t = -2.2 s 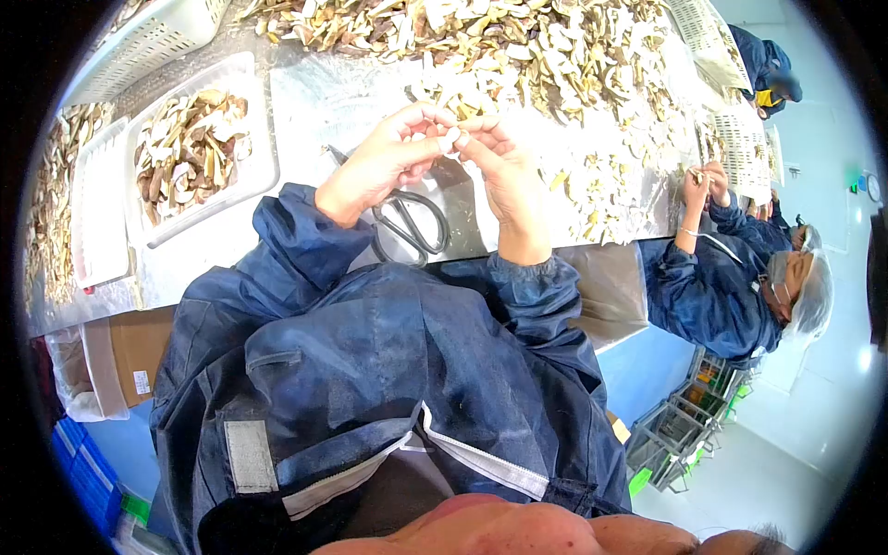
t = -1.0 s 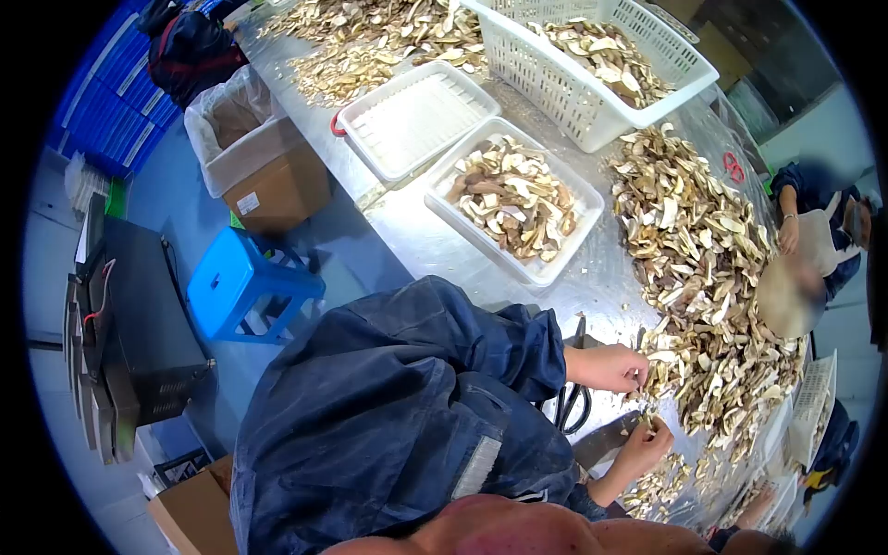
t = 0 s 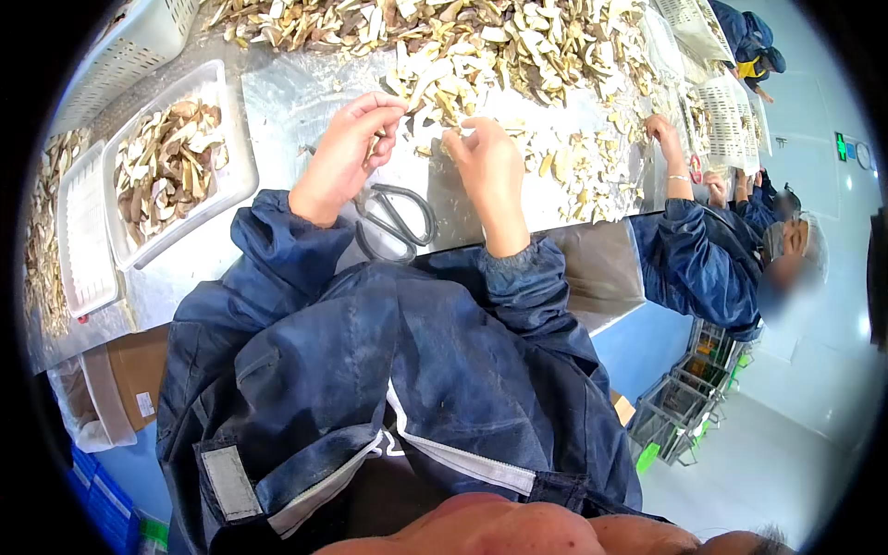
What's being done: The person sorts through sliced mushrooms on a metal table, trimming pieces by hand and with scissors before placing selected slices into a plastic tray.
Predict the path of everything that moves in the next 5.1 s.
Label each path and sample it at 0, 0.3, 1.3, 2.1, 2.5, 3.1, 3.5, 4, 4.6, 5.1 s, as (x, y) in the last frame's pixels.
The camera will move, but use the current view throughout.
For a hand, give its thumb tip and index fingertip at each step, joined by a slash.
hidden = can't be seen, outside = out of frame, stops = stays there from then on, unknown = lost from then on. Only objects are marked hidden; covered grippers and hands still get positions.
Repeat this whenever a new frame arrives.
handful of dried mushroom slices: (375, 142) (375, 143) (374, 143) (373, 132) (368, 128) (384, 146) (355, 127) (357, 128) (393, 160) (361, 130)
left hand: (396, 111)/(405, 110) (397, 111)/(407, 111) (392, 110)/(403, 105) (384, 106)/(403, 107) (376, 106)/(395, 101) (388, 106)/(410, 115) (360, 93)/(374, 87) (360, 95)/(372, 88) (425, 129)/(429, 134) (365, 95)/(374, 98)
right hand: (451, 136)/(469, 130) (451, 140)/(466, 133) (464, 125)/(473, 118) (443, 119)/(451, 119) (453, 131)/(455, 127) (431, 121)/(431, 113) (430, 154)/(437, 149) (453, 151)/(463, 150) (432, 148)/(433, 148) (424, 100)/(440, 108)

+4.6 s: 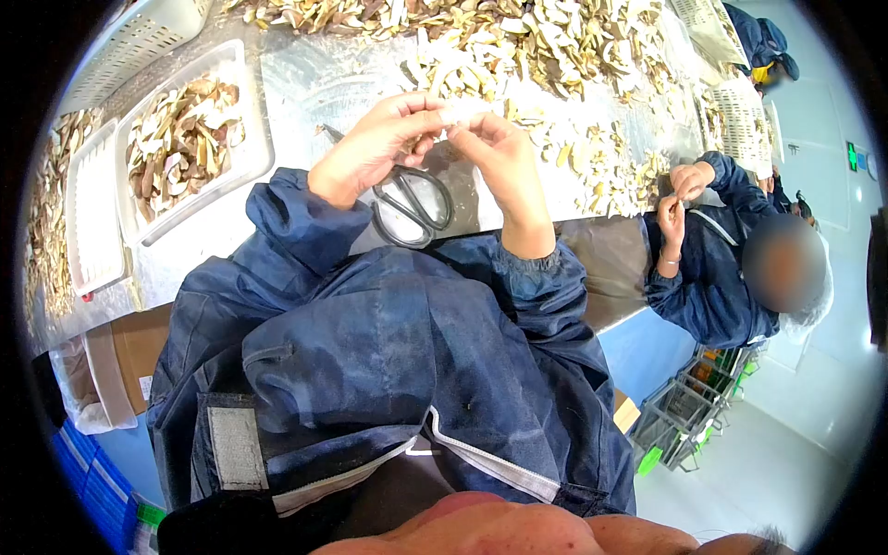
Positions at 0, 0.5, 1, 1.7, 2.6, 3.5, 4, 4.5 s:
handful of dried mushroom slices: (413, 140) (382, 109) (383, 107) (408, 129) (373, 101) (377, 100) (378, 89) (379, 90)
left hand: (446, 111)/(450, 116) (387, 75)/(396, 79) (384, 70)/(397, 79) (425, 96)/(430, 101) (374, 69)/(390, 74) (355, 58)/(400, 62) (343, 60)/(382, 59) (346, 57)/(386, 57)
right hand: (453, 130)/(454, 131) (446, 84)/(461, 93) (465, 101)/(463, 120) (436, 107)/(441, 124) (446, 112)/(455, 100) (440, 98)/(438, 90) (414, 64)/(417, 73) (413, 63)/(419, 69)

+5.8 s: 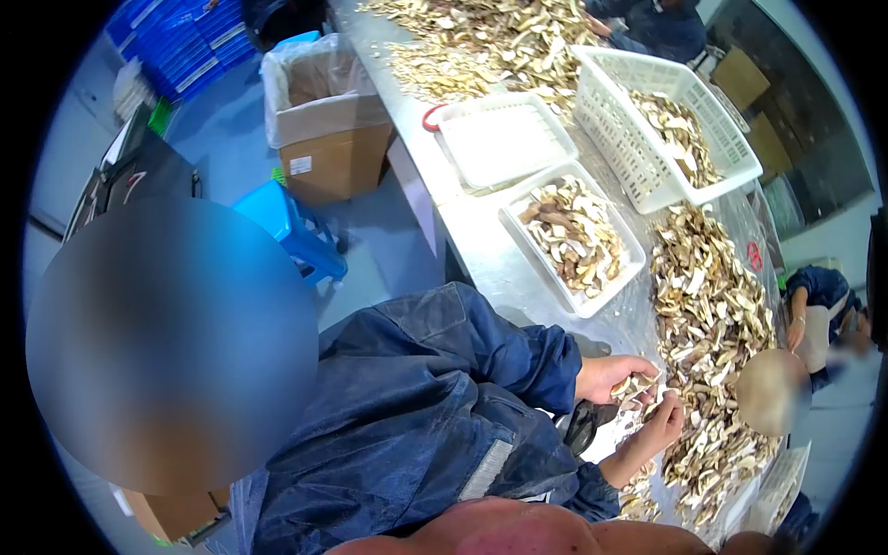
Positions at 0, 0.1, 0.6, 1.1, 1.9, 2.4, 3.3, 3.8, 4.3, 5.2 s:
shallow white plastic tray: (573, 237) (573, 237) (573, 237) (573, 237) (571, 235) (574, 238) (674, 64) (669, 17) (558, 242) (575, 255)
handful of dried mushroom slices: (634, 390) (631, 384) (586, 377) (579, 202) hidden hidden hidden hidden hidden hidden
left hand: (655, 371)/(654, 381) (653, 365)/(650, 374) (610, 358)/(612, 366) (605, 174)/(604, 179) (522, 204)/(511, 187) (518, 203)/(524, 201) (680, 44)/(663, 39) (667, 10)/(653, 8) (495, 199)/(498, 198) (587, 344)/(607, 340)
right hand: (674, 395)/(661, 399) (665, 391)/(653, 395) (645, 398)/(639, 403) (643, 396)/(637, 403) (644, 396)/(636, 403) (641, 396)/(636, 403) (638, 394)/(633, 400) (643, 399)/(639, 405) (639, 405)/(639, 408) (665, 395)/(670, 395)

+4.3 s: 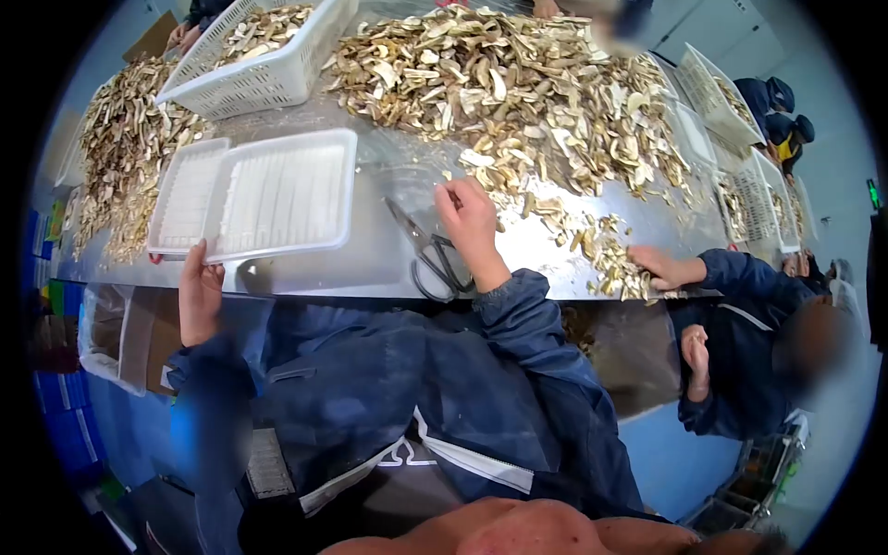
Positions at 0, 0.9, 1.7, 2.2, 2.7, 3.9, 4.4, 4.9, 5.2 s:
black-handled scissors: (426, 250) (426, 250) (426, 250) (426, 250) (426, 250) (482, 229) (471, 246) stops
handful of dried mushroom slices: hidden hidden (450, 181) (448, 177) (459, 197) (451, 186) (433, 189) stops
left hand: (198, 245)/(201, 241) (342, 220)/(347, 199) (453, 165)/(458, 170) (443, 155)/(452, 158) (461, 176)/(463, 179) (453, 170)/(456, 169) (440, 164)/(446, 164) (441, 158)/(456, 151) (436, 158)/(453, 155)
right hand: (440, 192)/(446, 193) (468, 155)/(473, 150) (502, 180)/(507, 186) (485, 198)/(489, 194) (475, 239)/(481, 223) (470, 239)/(484, 223) (472, 258)/(484, 243) (491, 193)/(498, 191) (490, 185)/(499, 181)

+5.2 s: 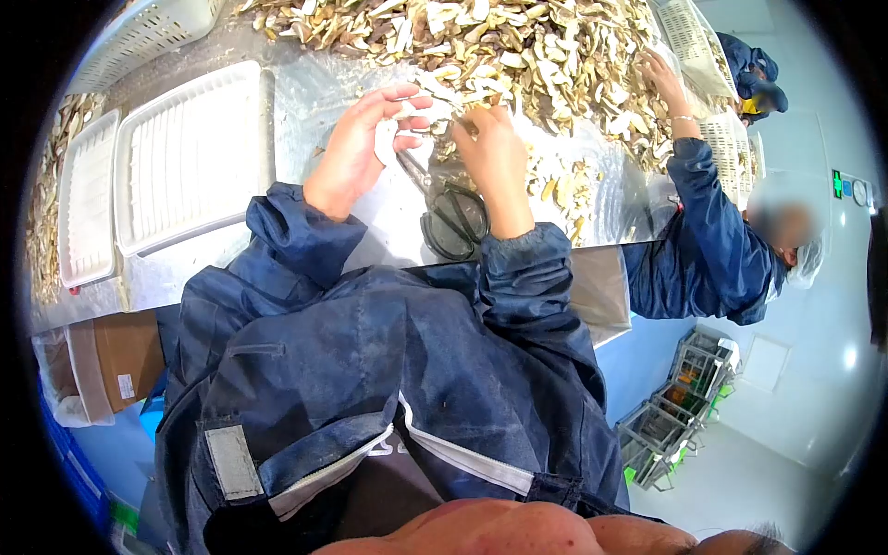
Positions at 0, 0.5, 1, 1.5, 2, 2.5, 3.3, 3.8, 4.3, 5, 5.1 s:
handful of dried mushroom slices: (387, 139) (381, 134) (420, 175) (415, 165) (414, 150) (413, 157) (399, 142) (406, 145) (417, 154) stops
left hand: (395, 98)/(415, 90) (380, 89)/(402, 92) (434, 125)/(459, 148) (429, 122)/(445, 139) (408, 103)/(435, 134) (399, 99)/(443, 122) (389, 93)/(425, 104) (399, 98)/(433, 108) (415, 114)/(443, 124) (418, 112)/(452, 128) (420, 112)/(453, 125)
right hand: (461, 128)/(471, 122) (428, 132)/(434, 127) (496, 120)/(499, 123) (477, 141)/(480, 144) (481, 133)/(491, 134) (476, 131)/(475, 137) (466, 114)/(466, 103) (454, 110)/(456, 115) (520, 133)/(517, 138) (477, 129)/(480, 127) (480, 118)/(482, 119)

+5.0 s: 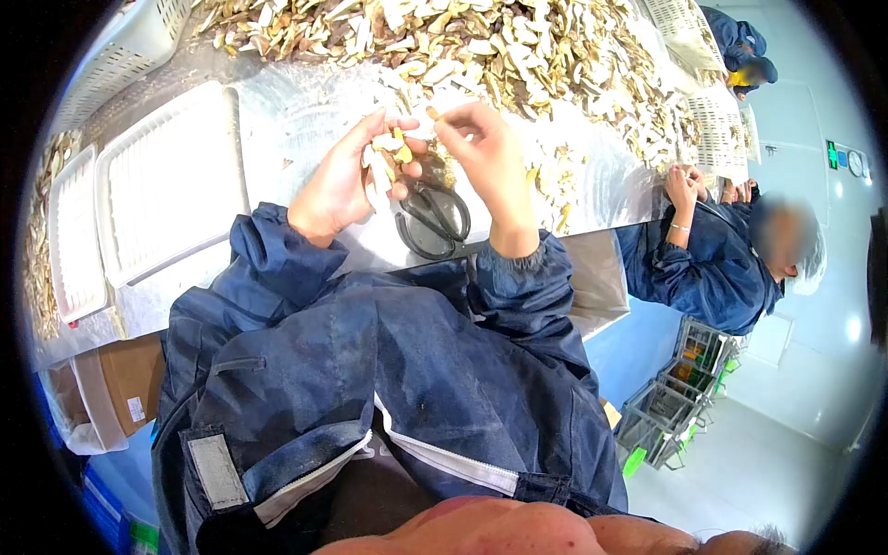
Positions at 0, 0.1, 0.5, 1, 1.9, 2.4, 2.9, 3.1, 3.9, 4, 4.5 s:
handful of dried mushroom slices: (387, 157) (387, 156) (384, 152) (388, 147) (382, 142) (373, 141) (351, 130) (338, 121) (342, 122) stops
left hand: (378, 114)/(416, 126) (380, 113)/(416, 123) (374, 117)/(404, 116) (372, 103)/(413, 110) (361, 100)/(406, 102) (352, 99)/(395, 97) (332, 95)/(363, 89) (316, 88)/(343, 79) (315, 85)/(353, 79) (314, 84)/(350, 77) (323, 88)/(357, 82)
right hand: (442, 125)/(446, 121) (442, 113)/(446, 114) (463, 109)/(473, 107) (445, 126)/(446, 125) (438, 103)/(447, 94) (429, 100)/(426, 94) (420, 87)/(423, 77) (407, 82)/(413, 73) (404, 78)/(406, 71) (410, 97)/(416, 89) (397, 101)/(402, 94)

